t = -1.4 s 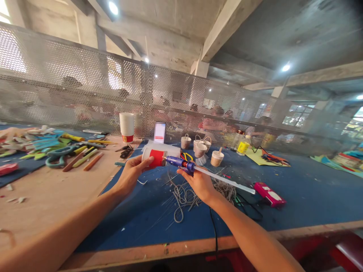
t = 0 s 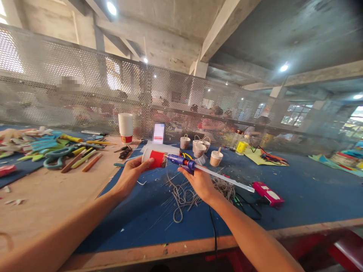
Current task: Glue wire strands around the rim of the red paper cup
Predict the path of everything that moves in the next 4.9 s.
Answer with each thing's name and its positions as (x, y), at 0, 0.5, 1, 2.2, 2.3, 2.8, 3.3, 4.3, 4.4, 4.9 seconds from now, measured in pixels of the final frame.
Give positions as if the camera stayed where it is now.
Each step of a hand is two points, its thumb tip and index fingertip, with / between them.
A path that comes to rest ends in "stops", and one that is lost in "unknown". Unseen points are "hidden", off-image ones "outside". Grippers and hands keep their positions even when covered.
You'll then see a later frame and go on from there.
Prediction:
red and white paper cup: (155, 159) (154, 158) (151, 157) (155, 160) (156, 160) (159, 164) (161, 168) stops
blue hot glue gun: (183, 162) (183, 161) (192, 159) (178, 172) stops
left hand: (155, 160)/(158, 160) (154, 158)/(157, 159) (151, 157)/(153, 155) (155, 158)/(158, 159) (155, 158)/(158, 159) (159, 161)/(163, 161) (162, 165)/(165, 166) (162, 167)/(165, 170) stops
right hand: (179, 169)/(182, 166) (179, 168)/(180, 168) (188, 161)/(188, 163) (181, 166)/(183, 165) (174, 169)/(175, 164) (173, 164)/(174, 166) (174, 160)/(174, 163) stops

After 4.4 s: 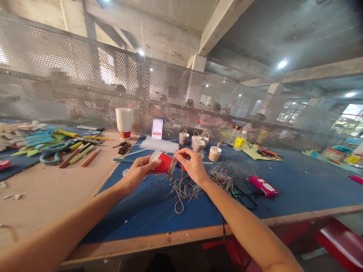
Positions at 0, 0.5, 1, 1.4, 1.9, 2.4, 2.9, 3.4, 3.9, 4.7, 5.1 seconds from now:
red and white paper cup: (163, 163) (163, 163) (163, 162) (163, 163) (163, 163) (163, 164) (163, 165) (160, 160) (159, 157) (156, 153) (156, 153)
blue hot glue gun: (179, 165) (179, 165) (179, 165) (179, 165) (179, 165) (179, 165) (179, 165) (179, 165) (179, 165) (183, 165) (186, 158)
left hand: (163, 161)/(166, 164) (164, 161)/(165, 165) (163, 161)/(164, 165) (163, 161)/(164, 166) (162, 162)/(163, 166) (163, 162)/(162, 168) (164, 162)/(163, 168) (160, 157)/(164, 158) (159, 157)/(162, 153) (155, 153)/(157, 153) (154, 153)/(156, 152)
right hand: (175, 154)/(176, 157) (176, 154)/(177, 157) (176, 155)/(177, 157) (176, 155)/(177, 158) (176, 156)/(177, 158) (176, 157)/(177, 159) (176, 157)/(176, 160) (182, 151)/(177, 154) (173, 162)/(174, 164) (185, 165)/(191, 167) (187, 163)/(191, 168)

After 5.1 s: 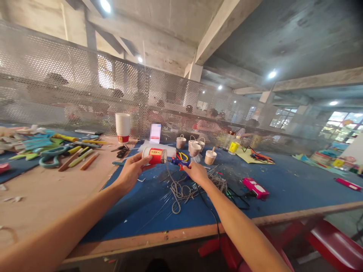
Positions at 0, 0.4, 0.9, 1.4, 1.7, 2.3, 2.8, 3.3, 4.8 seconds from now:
blue hot glue gun: (183, 161) (191, 146) (181, 156) (177, 160) (176, 160) stops
right hand: (184, 166)/(188, 171) (188, 152)/(188, 152) (176, 162)/(173, 161) (173, 165)/(175, 165) stops

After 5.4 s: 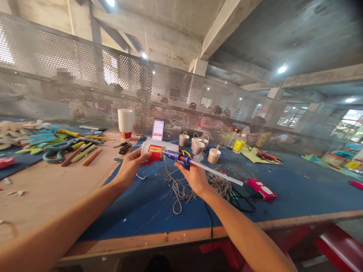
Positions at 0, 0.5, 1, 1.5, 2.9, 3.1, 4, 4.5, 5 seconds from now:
red and white paper cup: (154, 153) (154, 152) (155, 152) (155, 153) (156, 155) (156, 155) (161, 162) (163, 166) (163, 167)
left hand: (154, 152)/(154, 153) (154, 153)/(155, 152) (155, 153)/(156, 152) (155, 154)/(156, 153) (154, 154)/(156, 153) (156, 154)/(157, 156) (163, 161)/(165, 161) (165, 165)/(166, 164) (166, 166)/(167, 166)
right hand: (176, 164)/(179, 159) (177, 164)/(179, 159) (177, 163)/(180, 159) (178, 162)/(180, 159) (183, 166)/(189, 168) (183, 162)/(185, 162) (174, 162)/(175, 164) stops

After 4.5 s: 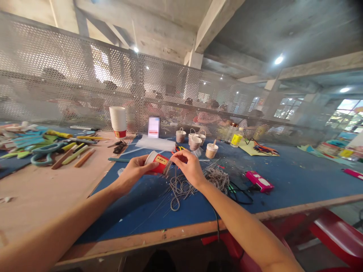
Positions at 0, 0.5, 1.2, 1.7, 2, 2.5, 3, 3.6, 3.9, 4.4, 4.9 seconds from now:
red and white paper cup: (159, 163) (159, 165) (159, 164) (159, 164) (159, 164) (159, 164) (159, 164) (158, 163) (157, 161) (155, 161) (153, 156)
left hand: (161, 162)/(162, 162) (161, 163)/(163, 163) (160, 164)/(163, 163) (161, 164)/(163, 162) (160, 164)/(162, 162) (160, 163)/(162, 162) (160, 163)/(161, 162) (160, 162)/(161, 161) (157, 158)/(160, 159) (157, 159)/(159, 159) (155, 156)/(158, 156)
right hand: (171, 158)/(173, 160) (171, 158)/(172, 160) (172, 158)/(173, 161) (172, 159)/(173, 162) (172, 159)/(173, 161) (173, 158)/(174, 160) (173, 159)/(173, 161) (172, 159)/(173, 161) (176, 154)/(173, 156) (168, 163)/(169, 156) (166, 166)/(165, 165)

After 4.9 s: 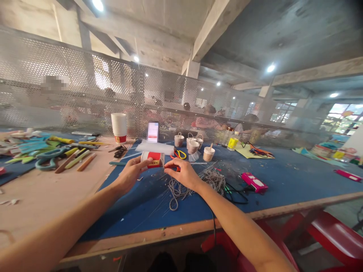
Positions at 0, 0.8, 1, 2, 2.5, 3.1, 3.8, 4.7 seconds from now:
blue hot glue gun: (176, 168) (178, 165) (181, 155) (183, 156) (180, 163) stops
right hand: (165, 169)/(165, 168) (181, 167)/(188, 174) (183, 159)/(187, 163) (178, 162)/(177, 163) (177, 169)/(178, 168) (176, 170)/(181, 171) stops

